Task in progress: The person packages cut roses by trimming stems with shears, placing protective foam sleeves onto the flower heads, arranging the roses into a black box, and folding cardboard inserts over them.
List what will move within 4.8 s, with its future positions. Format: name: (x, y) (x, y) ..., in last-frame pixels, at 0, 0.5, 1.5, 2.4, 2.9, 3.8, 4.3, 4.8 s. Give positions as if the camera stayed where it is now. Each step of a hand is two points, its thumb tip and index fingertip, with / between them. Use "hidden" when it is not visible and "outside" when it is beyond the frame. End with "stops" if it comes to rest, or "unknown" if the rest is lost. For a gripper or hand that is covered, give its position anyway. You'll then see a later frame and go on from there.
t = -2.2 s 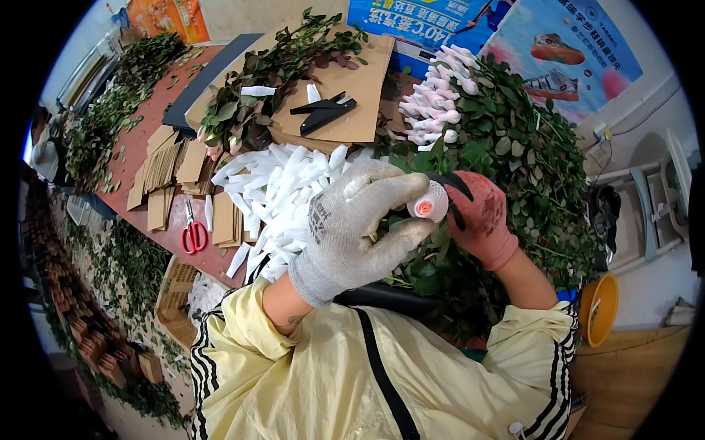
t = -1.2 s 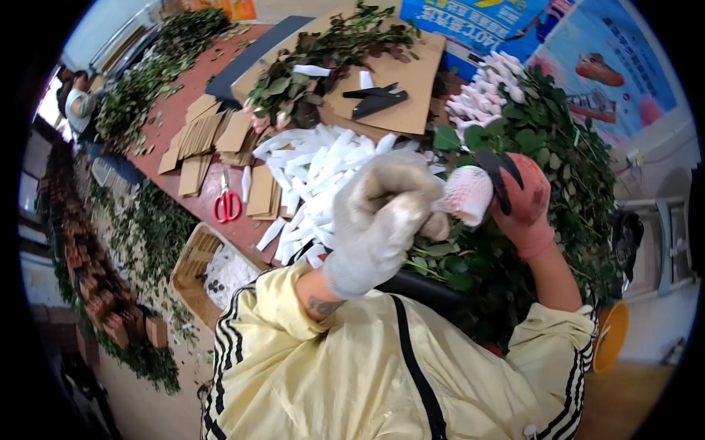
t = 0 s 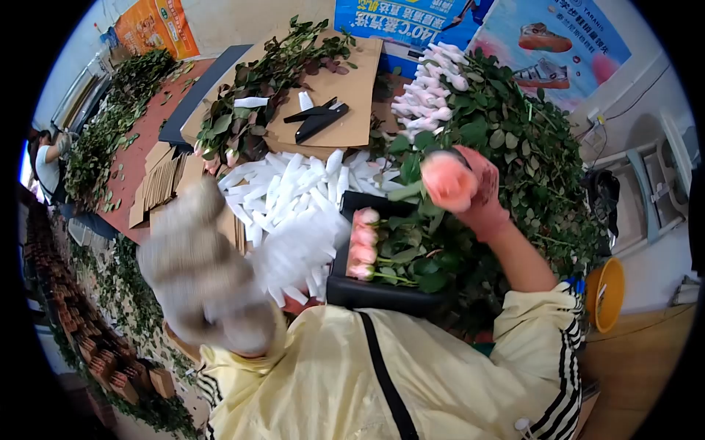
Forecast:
pink rose with leafy stem: (446, 183) (436, 202) (590, 160) outside (453, 420) hidden hidden hidden
left hand: (273, 251)/(255, 225) (439, 232)/(433, 151) (393, 255)/(393, 217) (389, 291)/(403, 253) (388, 297)/(405, 258) (394, 299)/(412, 262) (403, 294)/(413, 258) (393, 296)/(409, 260)
right hand: (443, 182)/(439, 156) (443, 199)/(441, 172) (567, 164)/(580, 147) outside (447, 436)/(466, 426) (524, 223)/(522, 205) (449, 188)/(446, 182) (642, 147)/(644, 137)

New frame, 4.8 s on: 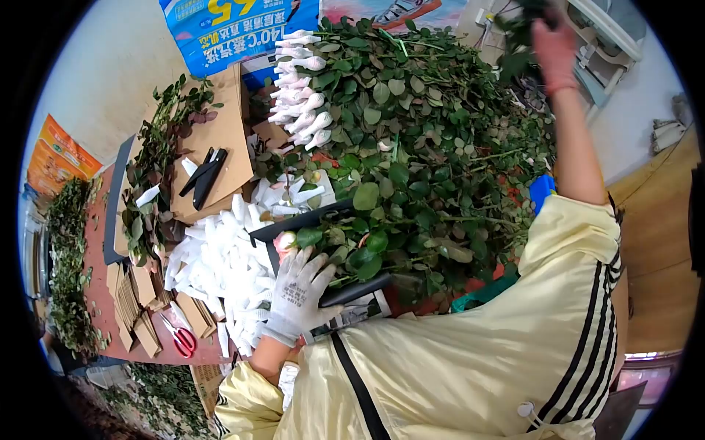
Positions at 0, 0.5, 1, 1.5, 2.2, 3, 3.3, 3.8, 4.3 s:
pink rose with leafy stem: (523, 38) (326, 226) (314, 242) (354, 183) (396, 239) (382, 232) (404, 220) (388, 246) (303, 133)
white foam net sleeve: hidden (316, 235) (295, 275) hidden hidden hidden hidden hidden hidden
left hand: (338, 308)/(332, 267) (315, 324)/(246, 260) (272, 333)/(258, 329) (212, 384)/(195, 379) (391, 277)/(363, 213) (347, 274)/(348, 279) (307, 253)/(251, 187) (378, 269)/(360, 214) (313, 269)/(292, 238)
right hand: (534, 14)/(530, 3) (364, 214)/(329, 195) (339, 227)/(303, 219) (350, 194)/(338, 158) (372, 241)/(373, 198) (364, 241)/(383, 203) (392, 232)/(395, 190) (390, 218)/(377, 196) (396, 151)/(365, 126)

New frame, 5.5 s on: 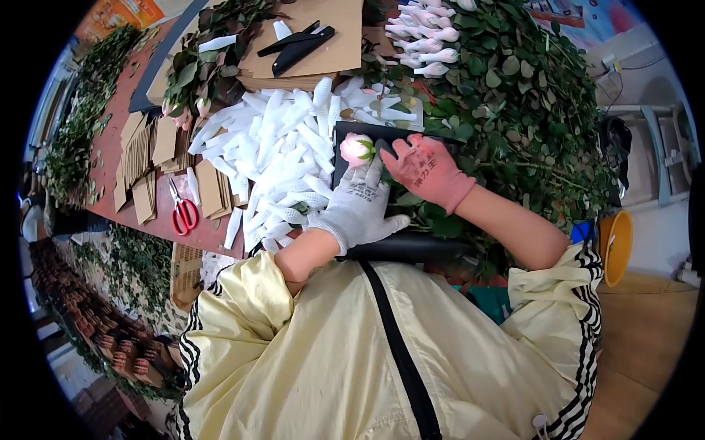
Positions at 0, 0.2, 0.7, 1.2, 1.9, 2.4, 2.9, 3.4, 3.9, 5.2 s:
small brown cardboard insert: hidden hidden hidden hidden hidden hidden hidden (137, 194) (142, 196) (371, 203)
left hand: (401, 220)/(383, 171) (400, 219)/(379, 181) (401, 222)/(381, 184) (400, 222)/(383, 182) (368, 198)/(374, 171) (364, 200)/(364, 191) (328, 160)/(333, 151) (249, 183)/(246, 170) (158, 211)/(137, 211) (353, 252)/(357, 230)
right hand: (398, 166)/(386, 150) (401, 164)/(385, 148) (402, 167)/(387, 155) (405, 165)/(394, 153) (406, 205)/(406, 181) (397, 230)/(390, 211) (389, 228)/(381, 208) (459, 243)/(445, 202) (428, 292)/(428, 253) (405, 188)/(405, 188)

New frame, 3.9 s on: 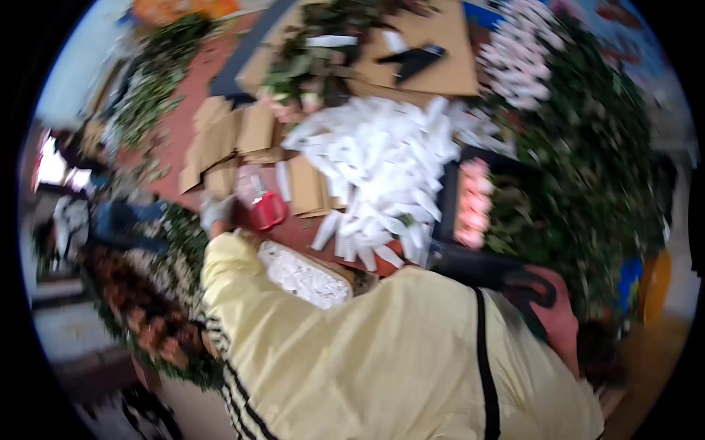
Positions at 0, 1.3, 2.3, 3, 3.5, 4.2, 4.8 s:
small brown cardboard insert: (220, 181) (506, 212) (494, 210) (484, 204) (406, 158) stops
left hand: (235, 200)/(208, 197) (467, 267)/(476, 247) (487, 241)/(494, 220) (481, 219)/(456, 159) (371, 204)/(363, 180) (458, 192)/(445, 168) (496, 189)/(503, 177)
right hand: (524, 308)/(528, 274) (521, 213)/(518, 213) (534, 184)/(545, 152) (537, 237)/(554, 209) (540, 283)/(556, 251) (532, 207)/(539, 187) (536, 244)/(539, 220)

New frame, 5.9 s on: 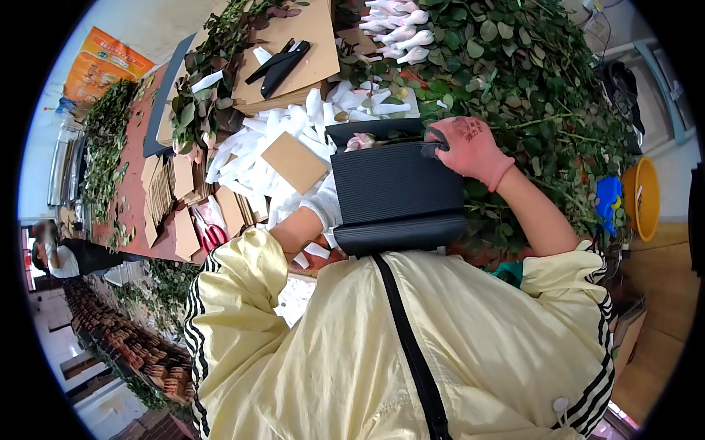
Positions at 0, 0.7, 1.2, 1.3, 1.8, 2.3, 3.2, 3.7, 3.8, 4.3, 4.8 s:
black corrugated wrapper box: (397, 192) (396, 191) (398, 223) (406, 217) (406, 217) (406, 217) (406, 217) (406, 217) (406, 217) (406, 217) (399, 191)
left hand: (377, 187)/(381, 165) (347, 158)/(344, 173) (325, 253)/(350, 233) (304, 221)/(333, 222) (346, 181)/(342, 153) (352, 201)/(344, 160) (359, 170)/(367, 152) (380, 192)/(380, 165) (381, 191)/(382, 164) (376, 194)/(378, 165) (378, 167)/(394, 164)
right hand: (435, 152)/(433, 135) (429, 163)/(426, 126) (436, 235)/(398, 208) (392, 170)/(377, 147) (400, 200)/(400, 178) (409, 209)/(400, 180) (419, 175)/(409, 151) (394, 151)/(382, 138) (394, 152)/(382, 136) (404, 179)/(386, 149) (439, 168)/(433, 151)

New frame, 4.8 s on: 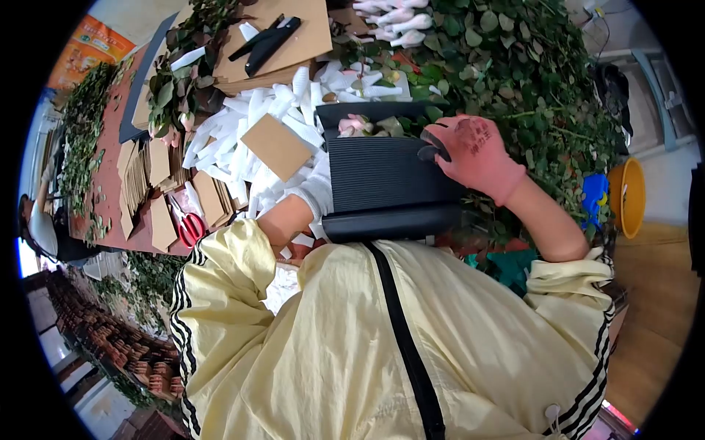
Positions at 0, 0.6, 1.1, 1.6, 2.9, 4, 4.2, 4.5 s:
black corrugated wrapper box: (391, 178) (390, 174) (391, 174) (386, 174) (378, 174) (380, 174) (382, 169) (381, 166)
left hand: (370, 151)/(386, 149) (368, 157)/(370, 139) (370, 174)/(369, 150) (331, 161)/(335, 149) (337, 126)/(330, 146) (325, 139)/(327, 154) (314, 155)/(317, 157) (305, 167)/(308, 170)
right hand: (437, 156)/(432, 137) (436, 147)/(432, 123) (437, 141)/(434, 119) (426, 138)/(426, 114) (390, 205)/(385, 159) (384, 204)/(381, 150) (381, 206)/(370, 149) (385, 207)/(376, 145)

